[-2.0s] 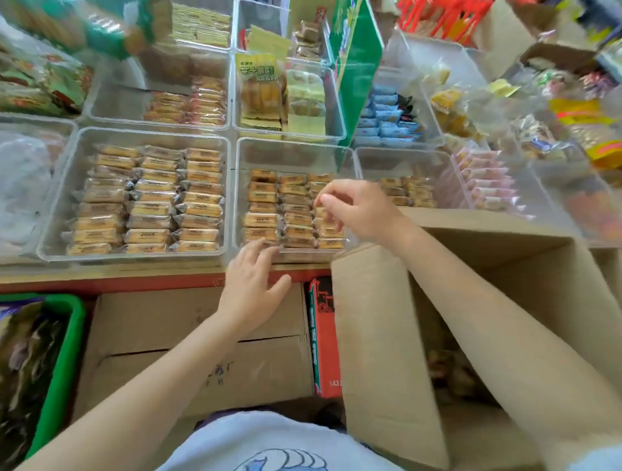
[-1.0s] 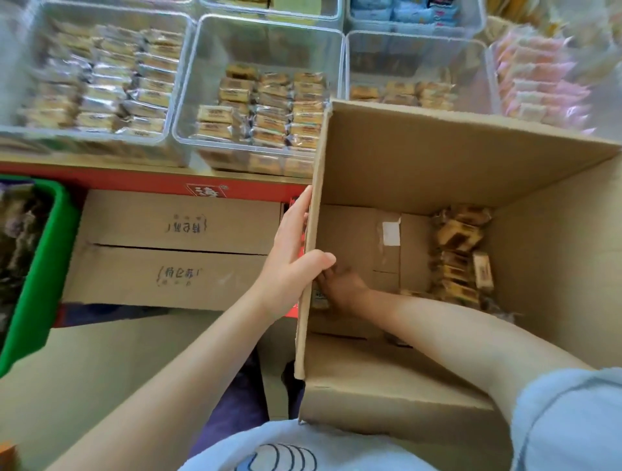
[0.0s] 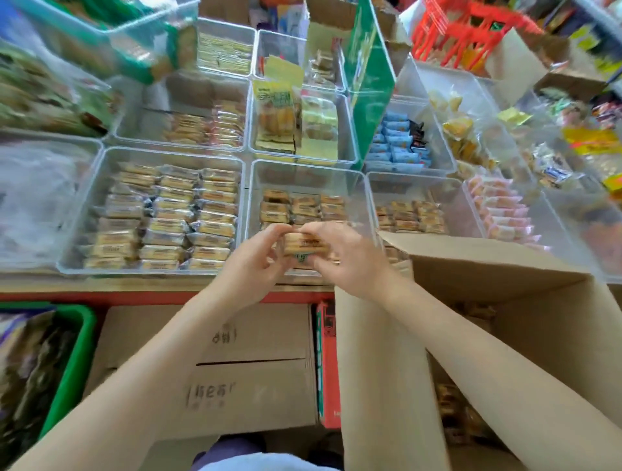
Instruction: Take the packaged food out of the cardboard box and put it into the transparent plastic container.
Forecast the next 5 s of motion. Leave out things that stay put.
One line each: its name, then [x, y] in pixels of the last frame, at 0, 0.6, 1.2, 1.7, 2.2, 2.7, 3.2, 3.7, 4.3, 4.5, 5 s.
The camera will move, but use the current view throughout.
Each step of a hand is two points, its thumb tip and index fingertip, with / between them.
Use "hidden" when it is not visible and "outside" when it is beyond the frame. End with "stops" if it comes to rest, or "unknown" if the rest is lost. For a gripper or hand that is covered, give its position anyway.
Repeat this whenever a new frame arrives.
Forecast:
open cardboard box: [476, 354] [476, 354] [476, 354] [481, 386] [480, 375] [485, 349] [485, 349] [485, 349] [485, 349] [485, 349] [479, 381]
wrapped cake with green label: [303, 245] [271, 226] stops
wrapped brown cake: hidden hidden hidden hidden [464, 325] [496, 300] [315, 203] [271, 218] stops
left hand: [296, 260]/[299, 234] [257, 259]/[247, 232] [284, 272]/[278, 248] [497, 303]/[508, 253] [464, 311]/[489, 262] [509, 290]/[497, 266] [274, 234]/[251, 214] [265, 254]/[243, 222] [267, 249]/[250, 220] [377, 241]/[370, 215] [479, 304]/[499, 253]
right hand: [312, 257]/[305, 225] [277, 227]/[274, 216] [331, 236]/[328, 245] [495, 317]/[494, 319] [482, 337]/[469, 319] [501, 304]/[489, 297] [329, 211]/[330, 197] [281, 218]/[278, 210] [304, 224]/[305, 230] [436, 238]/[438, 256] [500, 310]/[497, 307]

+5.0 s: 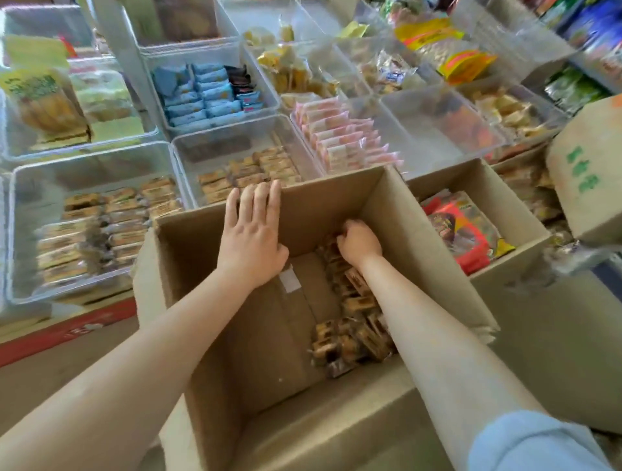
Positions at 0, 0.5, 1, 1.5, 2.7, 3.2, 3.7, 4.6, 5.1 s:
open cardboard box: [306, 316] [316, 310] [297, 309] [297, 309] [297, 309] [299, 324] [312, 321] [316, 284] [316, 284]
wrapped brown cake: hidden hidden [279, 227] [58, 190] [68, 216] stops
wrapped brown cake: hidden hidden hidden hidden hidden hidden hidden [168, 199] [57, 173]
left hand: [281, 239]/[272, 179] [277, 241]/[273, 181] [271, 223]/[254, 180] outside [31, 276]/outside [199, 220]/[196, 181] [275, 251]/[261, 190] [128, 184]/[140, 183] [26, 264]/[1, 238]
right hand: [340, 233]/[341, 231] [343, 238]/[336, 229] [279, 222]/[275, 221] [30, 192]/[44, 176] [62, 242]/[68, 233] [235, 198]/[237, 213] [345, 281]/[350, 271] [166, 170]/[173, 201] [49, 181]/[49, 165]

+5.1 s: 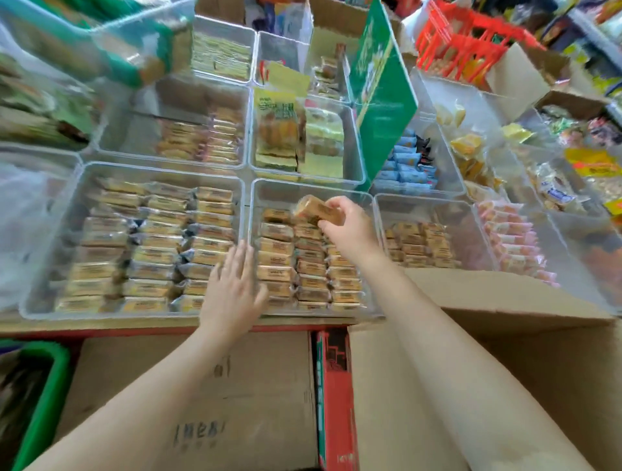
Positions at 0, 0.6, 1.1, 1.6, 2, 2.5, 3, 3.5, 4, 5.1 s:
open cardboard box: [486, 374] [486, 374] [486, 374] [474, 428] [485, 423] [476, 420] [480, 390] [480, 390] [480, 390] [484, 429]
wrapped brown cake: [319, 210] [271, 211] [276, 221] stops
wrapped brown cake: hidden hidden hidden hidden hidden [465, 351] [511, 319] [332, 218] [274, 207] [275, 211]
left hand: [265, 276]/[247, 244] [266, 280]/[248, 253] [264, 268]/[247, 242] [504, 343]/[515, 290] [489, 343]/[510, 289] [487, 346]/[510, 291] [508, 300]/[491, 283] [268, 276]/[244, 242] [265, 279]/[244, 246] [502, 338]/[505, 286]
right hand: [323, 220]/[325, 205] [274, 223]/[275, 209] [321, 237]/[311, 229] [537, 349]/[522, 345] [467, 350]/[491, 347] [461, 348]/[465, 349] [542, 310]/[502, 312] [343, 231]/[347, 214] [283, 210]/[280, 198] [531, 328]/[515, 327]

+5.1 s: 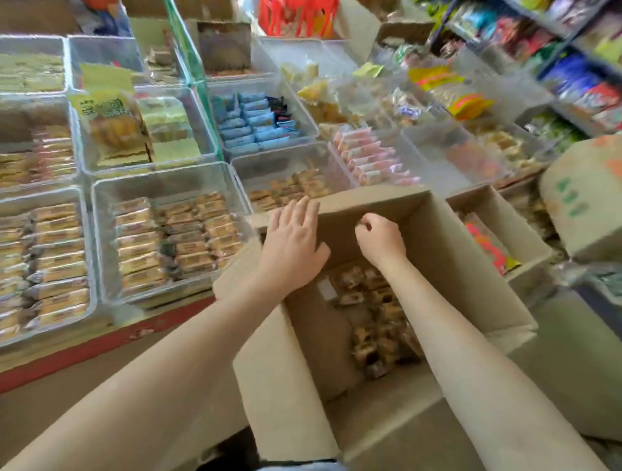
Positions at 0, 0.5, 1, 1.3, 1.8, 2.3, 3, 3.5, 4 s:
open cardboard box: [374, 320] [374, 314] [371, 314] [367, 284] [367, 284] [367, 284] [367, 284] [367, 284] [386, 312]
wrapped cake with green label: hidden [347, 279] [336, 274] [332, 228] [160, 196] [158, 181] [129, 196] stops
left hand: [320, 235]/[312, 193] [321, 248]/[316, 204] [325, 249]/[315, 207] [346, 226]/[324, 198] [132, 246]/[106, 228] [131, 240]/[94, 216] [113, 217]/[98, 191] [115, 217]/[96, 192] [256, 276]/[233, 244]
right hand: [360, 221]/[354, 227] [353, 280]/[358, 269] [332, 256]/[330, 267] [334, 198]/[311, 222] [169, 199]/[172, 189] [162, 187]/[163, 178] [135, 187]/[143, 185] [130, 186]/[137, 187] [274, 197]/[273, 215]

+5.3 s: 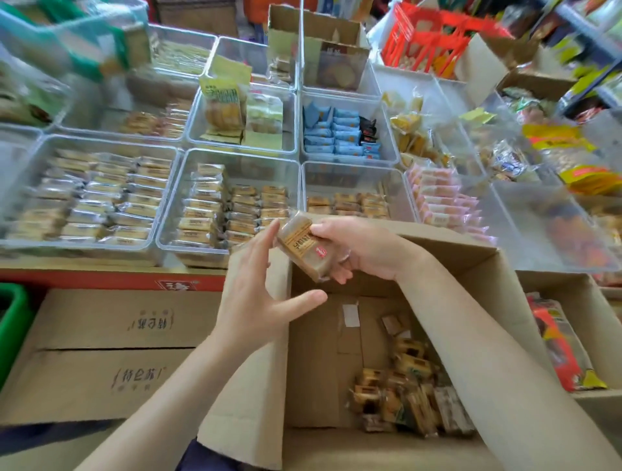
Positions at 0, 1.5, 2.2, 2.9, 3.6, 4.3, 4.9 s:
open cardboard box: [379, 350] [379, 350] [399, 351] [383, 327] [383, 327] [383, 327] [377, 356]
wrapped brown cake: hidden hidden [391, 321] [379, 276] [228, 194] [229, 236] [232, 236]
left hand: [322, 292]/[282, 221] [211, 216]/[210, 200] [370, 279]/[385, 223] [396, 287]/[392, 226] [196, 229]/[180, 202] [181, 242]/[180, 221] [290, 238]/[287, 208]
right hand: [312, 231]/[304, 251] [235, 186]/[237, 208] [385, 319]/[406, 304] [371, 260]/[360, 272] [231, 183]/[241, 180] [231, 233]/[233, 231] [325, 224]/[319, 231]

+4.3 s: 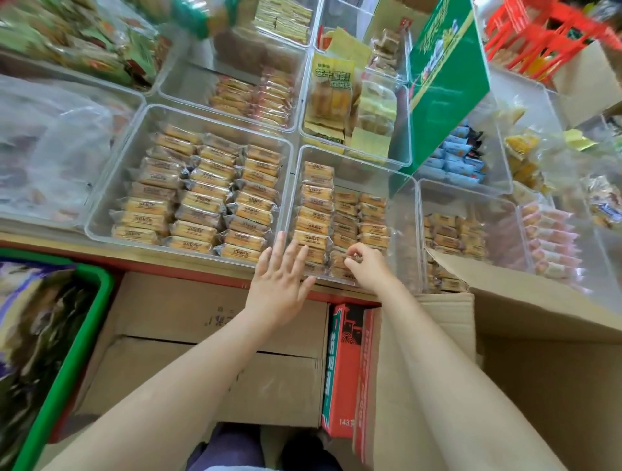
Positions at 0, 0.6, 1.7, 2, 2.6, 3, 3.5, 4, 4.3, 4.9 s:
open cardboard box: [510, 374] [518, 434] [517, 405] [517, 405] [517, 405] [517, 405] [517, 405] [536, 429] [532, 418] [541, 427]
wrapped cake with green label: hidden hidden [538, 365] [561, 356] [365, 235] [345, 247] stops
wrapped brown cake: hidden hidden hidden hidden hidden hidden hidden outside [434, 439] [571, 403]
left hand: [312, 271]/[303, 239] [488, 320]/[479, 278] [569, 410]/[570, 341] [566, 367]/[570, 331] [311, 292]/[312, 246] [305, 297]/[310, 246] [331, 290]/[320, 255] [492, 379]/[469, 311] [467, 370]/[455, 312] [512, 381]/[467, 314]
right hand: [347, 257]/[346, 253] [530, 312]/[519, 317] [554, 365]/[527, 360] [574, 348]/[539, 340] [373, 241]/[370, 224] [349, 246]/[347, 236] [368, 250]/[357, 243] [489, 350]/[481, 349] [410, 414]/[404, 382] [496, 338]/[462, 339]

